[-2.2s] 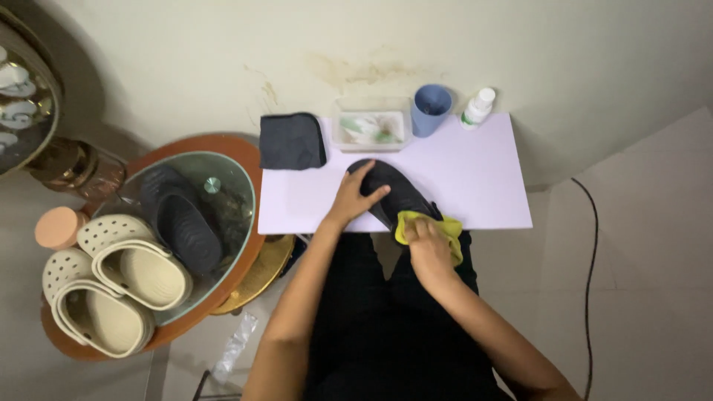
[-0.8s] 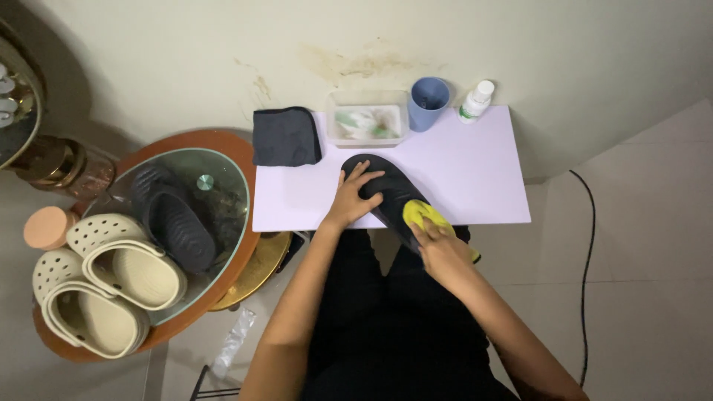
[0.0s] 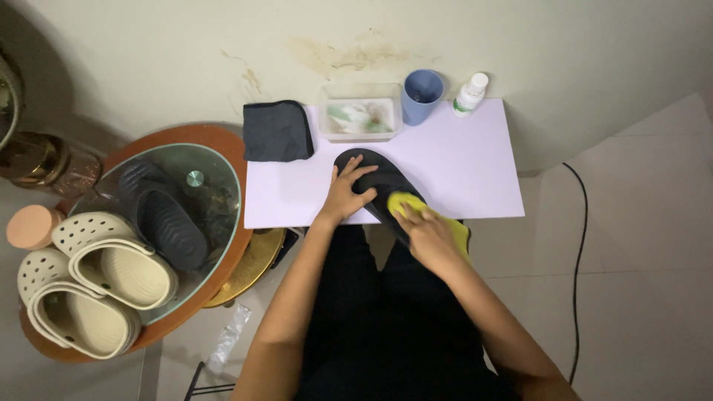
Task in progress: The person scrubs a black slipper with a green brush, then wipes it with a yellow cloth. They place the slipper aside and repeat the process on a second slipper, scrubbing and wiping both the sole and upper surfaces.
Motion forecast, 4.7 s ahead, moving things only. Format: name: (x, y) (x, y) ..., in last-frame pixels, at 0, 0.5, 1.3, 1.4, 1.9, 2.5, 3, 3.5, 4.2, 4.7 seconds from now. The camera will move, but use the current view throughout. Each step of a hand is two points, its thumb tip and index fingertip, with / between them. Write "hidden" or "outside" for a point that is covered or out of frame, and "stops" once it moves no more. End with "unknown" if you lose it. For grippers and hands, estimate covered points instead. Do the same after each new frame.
black flip-flop slipper: (387, 194) (390, 197) (386, 197) (384, 196) (388, 192) (386, 196) (392, 200) (391, 198) (412, 204) (413, 182)
yellow and gray cloth: (429, 221) (429, 231) (412, 207) (416, 210) (429, 209) (411, 213) (431, 248) (458, 203) (490, 243) (464, 182)
left hand: (376, 193)/(378, 168) (376, 192)/(376, 168) (376, 193)/(376, 169) (377, 193)/(375, 169) (376, 191)/(378, 168) (375, 192)/(377, 170) (379, 189)/(375, 161) (372, 220)/(381, 202) (404, 216)/(405, 185) (389, 202)/(371, 164)
right hand: (415, 238)/(395, 214) (436, 262)/(417, 245) (416, 242)/(404, 209) (414, 256)/(401, 215) (393, 209)/(377, 198) (403, 224)/(387, 207) (447, 267)/(433, 251) (474, 199)/(468, 181) (504, 235)/(501, 213) (467, 204)/(467, 182)

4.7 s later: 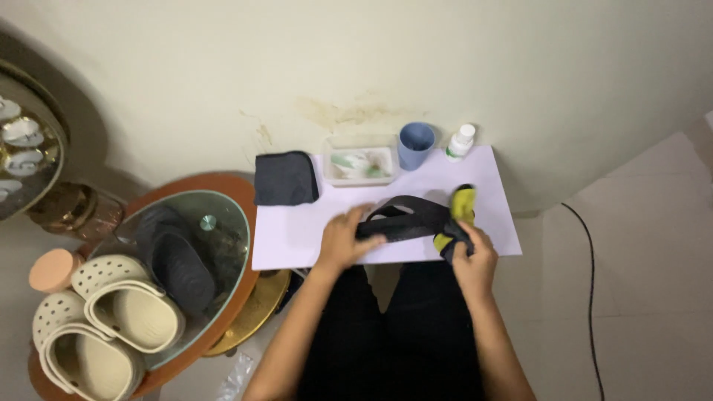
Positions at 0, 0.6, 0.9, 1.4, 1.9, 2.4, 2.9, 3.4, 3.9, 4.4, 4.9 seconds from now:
yellow and gray cloth: (458, 221) (420, 216) (455, 216) (438, 216) (472, 233) (446, 244) (465, 257) (434, 238) (446, 237) (404, 247) (455, 248)
left hand: (388, 240)/(371, 206) (381, 249)/(380, 233) (382, 249)/(378, 236) (384, 252)/(384, 238) (379, 253)/(381, 234) (387, 257)/(386, 239) (383, 257)/(382, 234) (385, 257)/(385, 233) (381, 253)/(383, 229) (375, 259)/(347, 203) (385, 242)/(372, 207)
right hand: (463, 242)/(460, 221) (424, 230)/(406, 213) (472, 214)/(468, 192) (423, 240)/(411, 224) (498, 229)/(493, 211) (455, 222)/(451, 217) (501, 234)/(496, 230) (438, 214)/(435, 205) (479, 206)/(479, 196) (370, 256)/(358, 241) (506, 231)/(501, 230)

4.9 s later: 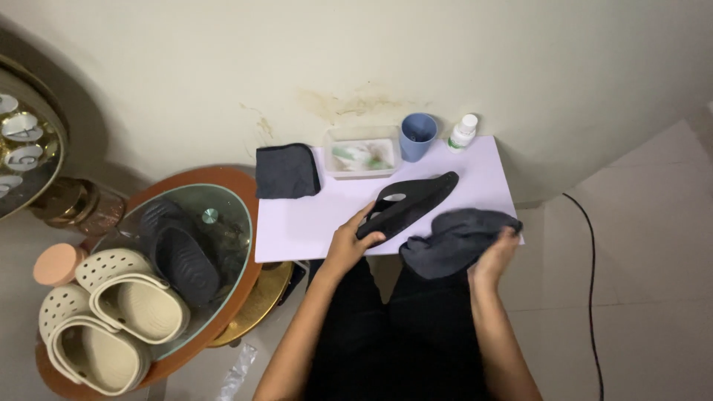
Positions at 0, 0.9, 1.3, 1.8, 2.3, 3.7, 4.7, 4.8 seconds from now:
black flip-flop slipper: (409, 205) (412, 230) (414, 224) (431, 214) (415, 232) (386, 254) (381, 242) (379, 240)
yellow and gray cloth: (457, 242) (456, 210) (404, 229) (467, 230) (441, 300) (382, 215) (420, 211) (403, 227)
left hand: (387, 236)/(374, 201) (387, 246)/(382, 242) (387, 245)/(382, 238) (399, 252)/(392, 236) (363, 260)/(388, 250) (363, 247)/(362, 223) (344, 254)/(327, 237) (362, 272)/(344, 249)
right hand: (508, 224)/(503, 223) (453, 217)/(465, 196) (404, 251)/(406, 232) (478, 209)/(459, 209) (454, 299)/(447, 290) (368, 210)/(375, 196) (416, 208)/(428, 201) (400, 235)/(409, 220)

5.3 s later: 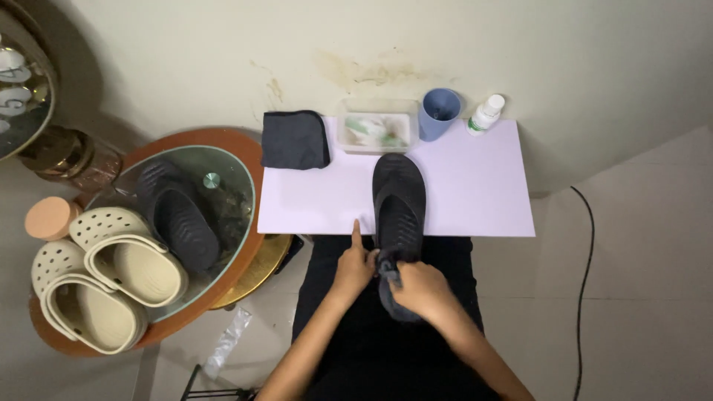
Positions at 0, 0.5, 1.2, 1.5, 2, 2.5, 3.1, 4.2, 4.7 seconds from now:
yellow and gray cloth: (394, 288) (437, 258) (489, 211) (509, 196) (482, 219) (551, 193) (536, 166) (469, 184) (483, 187)
left hand: (376, 253)/(355, 223) (423, 260)/(420, 254) (468, 193)/(476, 183) (475, 169)/(488, 162) (502, 190)/(508, 178) (517, 204)/(512, 195) (478, 154)/(497, 146) (447, 209)/(448, 203) (450, 179)/(458, 176)
right hand: (390, 287)/(400, 280) (446, 237)/(449, 236) (539, 206)/(539, 200) (582, 208)/(575, 208) (494, 232)/(503, 215) (602, 192)/(586, 182) (605, 180)/(606, 175) (484, 213)/(487, 202) (517, 223)/(525, 232)

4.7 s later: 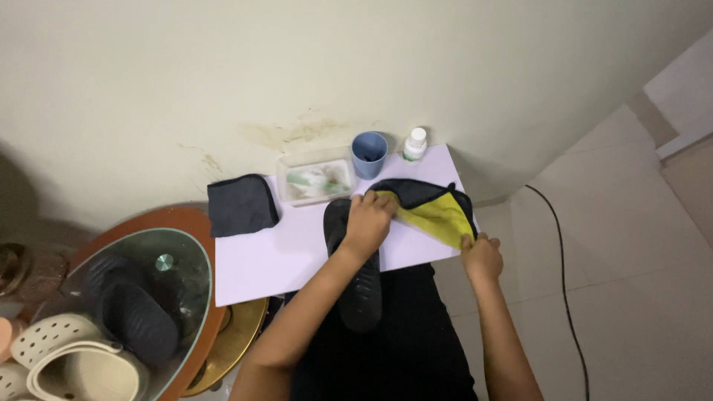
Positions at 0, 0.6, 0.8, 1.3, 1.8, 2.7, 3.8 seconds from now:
black flip-flop slipper: (356, 271) (356, 271) (356, 271) (356, 271) (349, 266) (179, 292) (166, 261)
yellow and gray cloth: (428, 209) (456, 196) (430, 221) (407, 218) (404, 224) stops
left hand: (387, 212)/(394, 208) (390, 202)/(395, 202) (387, 241)/(389, 245) (398, 273)/(397, 257) (350, 306)/(337, 298) (206, 335)/(197, 329) (165, 364)/(148, 370)
right hand: (466, 236)/(477, 243) (529, 198)/(538, 193) (489, 231)/(500, 228) (389, 249)/(384, 221) (368, 304)/(383, 311) (220, 314)/(232, 309) (155, 345)/(180, 335)

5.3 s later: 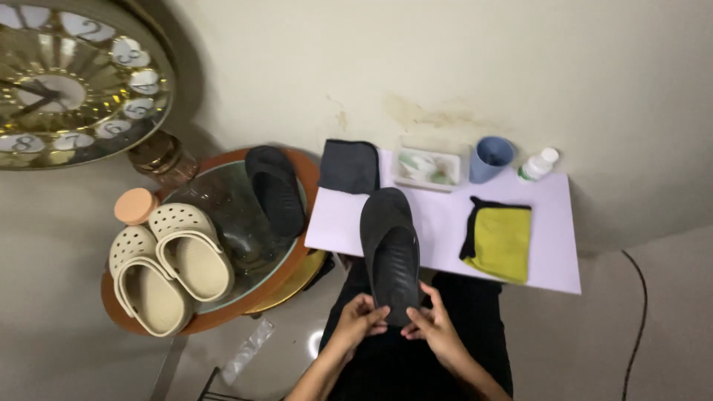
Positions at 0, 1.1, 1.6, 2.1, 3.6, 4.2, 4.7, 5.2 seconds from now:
black flip-flop slipper: (391, 255) (405, 246) (414, 247) (415, 247) (348, 200) stops
yellow and gray cloth: (498, 239) (498, 239) (498, 239) (498, 239) (498, 239) (498, 237) (459, 242) (461, 238)
left hand: (387, 307)/(371, 311) (387, 262)/(383, 243) (398, 262)/(390, 245) (397, 262)/(388, 246) (326, 210)/(323, 202) (441, 242)/(442, 233) (463, 251)/(461, 246) (417, 199)/(415, 197)
right hand: (409, 311)/(419, 285) (439, 177)/(436, 168) (428, 172)/(429, 156) (430, 168)/(430, 170) (428, 176)/(424, 159) (470, 240)/(479, 243) (464, 261)/(474, 256) (551, 231)/(549, 239)

